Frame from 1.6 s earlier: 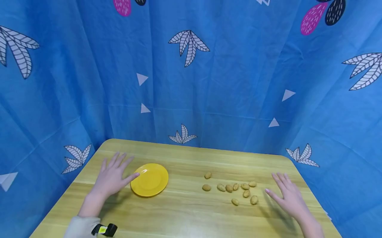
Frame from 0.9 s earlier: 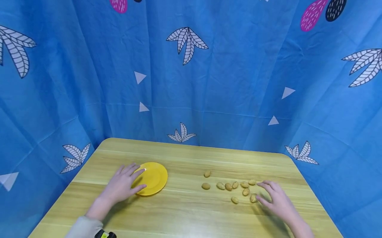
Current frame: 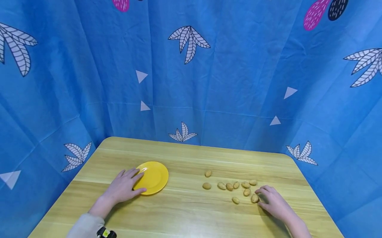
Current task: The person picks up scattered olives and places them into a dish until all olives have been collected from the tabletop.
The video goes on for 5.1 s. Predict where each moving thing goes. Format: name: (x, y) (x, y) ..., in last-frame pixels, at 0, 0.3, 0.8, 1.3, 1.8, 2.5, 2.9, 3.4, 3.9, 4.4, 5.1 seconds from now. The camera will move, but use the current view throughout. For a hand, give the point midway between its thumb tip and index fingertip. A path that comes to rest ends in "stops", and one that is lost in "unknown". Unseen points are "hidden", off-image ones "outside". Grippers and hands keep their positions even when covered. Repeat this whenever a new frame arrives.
tan olive: (255, 198) (255, 198) (255, 198) (254, 197) (249, 187) (224, 179) (209, 181) (193, 180) (180, 179) (168, 175) (158, 171)
right hand: (257, 197) (256, 196) (256, 198) (256, 197) (251, 188) (227, 179) (211, 180) (197, 180) (183, 178) (172, 175) (162, 171)

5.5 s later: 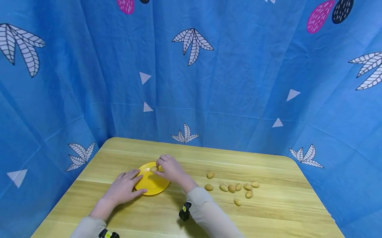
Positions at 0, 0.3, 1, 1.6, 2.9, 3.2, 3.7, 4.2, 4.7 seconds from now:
right hand: (158, 169) (156, 168) (153, 169) (152, 168) (157, 167) (162, 165) (175, 166) (194, 169) (207, 177)

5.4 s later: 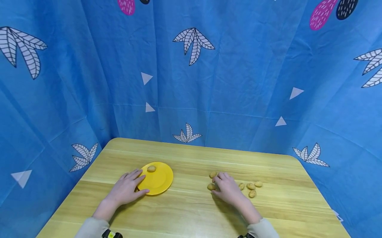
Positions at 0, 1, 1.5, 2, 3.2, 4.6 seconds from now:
tan olive: (211, 187) (208, 184) (198, 179) (186, 175) (160, 175) (149, 173)
right hand: (213, 186) (210, 185) (200, 179) (188, 175) (162, 174) (152, 174)

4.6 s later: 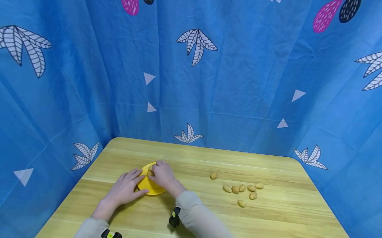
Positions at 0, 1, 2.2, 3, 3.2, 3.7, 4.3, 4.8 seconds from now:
right hand: (153, 174) (150, 172) (170, 167) (194, 166) (201, 165) (213, 167) (216, 173) (216, 175)

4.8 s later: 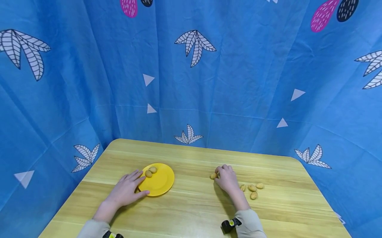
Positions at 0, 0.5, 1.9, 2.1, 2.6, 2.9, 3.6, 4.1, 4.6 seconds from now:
tan olive: (214, 176) (212, 175) (184, 171) (178, 171) (169, 169) (167, 169) (162, 170) stops
right hand: (217, 176) (215, 176) (185, 171) (181, 171) (173, 170) (170, 170) (166, 171) stops

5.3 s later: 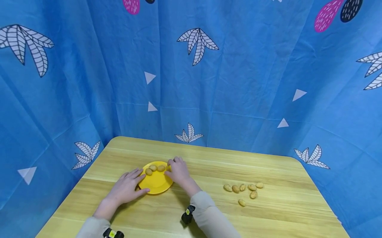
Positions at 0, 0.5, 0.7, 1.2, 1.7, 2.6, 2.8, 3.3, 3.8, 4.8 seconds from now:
tan olive: (228, 188) (228, 188) (228, 188) (228, 188) (228, 188) (228, 188) (228, 188) (227, 188) (228, 187) (214, 185)
right hand: (168, 168) (174, 169) (177, 170) (190, 169) (208, 169) (226, 177) (228, 181) (230, 186) (229, 187) (216, 186)

